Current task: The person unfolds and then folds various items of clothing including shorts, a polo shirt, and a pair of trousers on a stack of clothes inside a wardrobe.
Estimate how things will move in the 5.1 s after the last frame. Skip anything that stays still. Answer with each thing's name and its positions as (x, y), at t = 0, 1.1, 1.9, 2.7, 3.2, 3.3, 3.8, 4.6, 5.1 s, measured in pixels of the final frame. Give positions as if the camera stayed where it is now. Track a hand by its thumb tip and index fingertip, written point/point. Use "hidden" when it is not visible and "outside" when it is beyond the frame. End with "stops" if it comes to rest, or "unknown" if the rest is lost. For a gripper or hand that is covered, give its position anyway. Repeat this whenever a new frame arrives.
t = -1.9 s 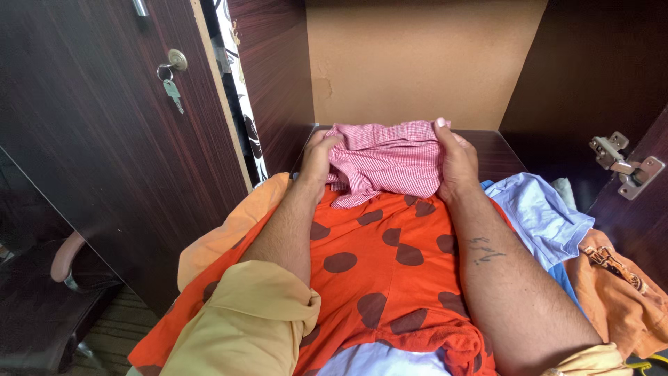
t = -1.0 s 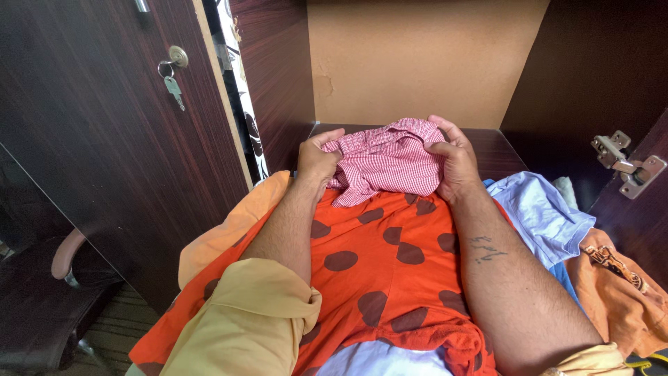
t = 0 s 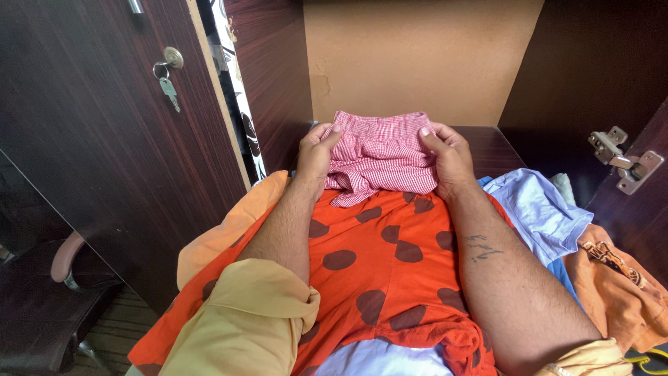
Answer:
red and white checked boxer shorts: (381, 157) (360, 174) (392, 159) (406, 150) (405, 147) (403, 132) (420, 92) (424, 274) (416, 269)
left hand: (337, 126)/(342, 126) (360, 144)/(359, 139) (305, 120)/(300, 115) (311, 110)/(306, 101) (327, 116)/(307, 81) (332, 111)/(300, 73) (300, 23)/outside (313, 146)/(305, 145) (304, 160)/(296, 162)
right hand: (421, 129)/(416, 125) (363, 146)/(365, 139) (494, 128)/(495, 121) (533, 91)/(539, 84) (533, 92)/(535, 85) (537, 86)/(538, 77) (652, 15)/outside (497, 166)/(504, 162) (496, 176)/(502, 175)

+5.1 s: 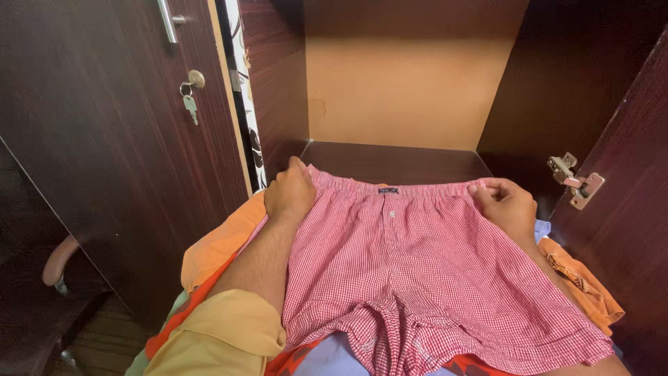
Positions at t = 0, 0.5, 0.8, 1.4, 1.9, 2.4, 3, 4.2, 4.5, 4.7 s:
left hand: (305, 169)/(298, 171) (316, 181)/(308, 183) (311, 178)/(302, 174) (314, 185)/(307, 183) (313, 184)/(308, 181) (312, 185)/(304, 181) (312, 186)/(305, 184) (313, 186)/(306, 184) (312, 184)/(303, 181) (311, 182)/(302, 180)
right hand: (472, 189)/(477, 189) (461, 197)/(470, 196) stops

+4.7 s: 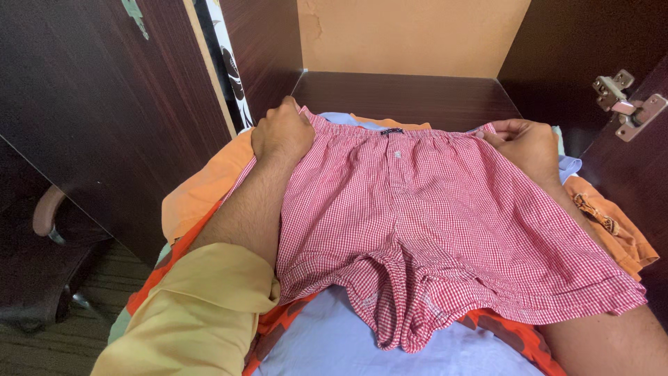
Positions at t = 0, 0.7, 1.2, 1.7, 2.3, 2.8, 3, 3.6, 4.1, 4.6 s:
red and white checked boxer shorts: (407, 219) (406, 218) (406, 218) (406, 219) (399, 218) (404, 182) (401, 186) (396, 197) stops
left hand: (302, 117)/(292, 115) (301, 115)/(287, 109) (304, 115)/(292, 115) (305, 117)/(293, 116) (303, 116)/(292, 115) (305, 48)/(299, 46) (313, 86)/(305, 83) (323, 102)/(317, 101) (324, 106)/(315, 102) (322, 107)/(315, 109)
right hand: (481, 133)/(489, 129) (491, 126)/(499, 131) (488, 128)/(495, 132) (489, 127)/(495, 133) (479, 126)/(490, 133) (500, 58)/(507, 59) (482, 91)/(492, 96) (482, 105)/(487, 111) (478, 107)/(483, 112) (478, 110)/(482, 116)

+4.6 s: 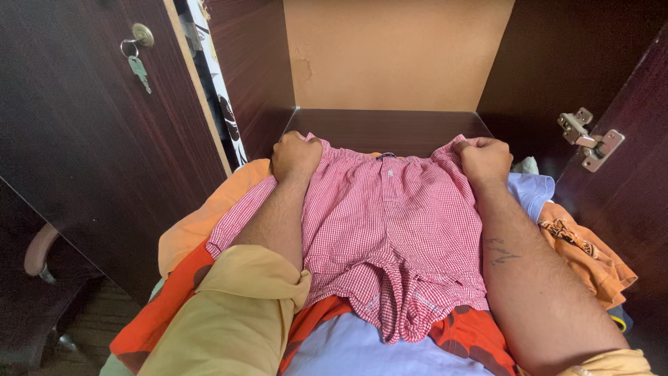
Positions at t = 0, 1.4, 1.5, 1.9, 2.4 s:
left hand: (313, 145)/(306, 146) (367, 135)/(365, 140) (372, 139)/(367, 143) (380, 146)/(373, 150) (383, 147)/(375, 151)
right hand: (458, 144)/(462, 149) (406, 133)/(405, 138) (398, 139)/(399, 143) (397, 144)/(395, 148) (393, 147)/(394, 148)

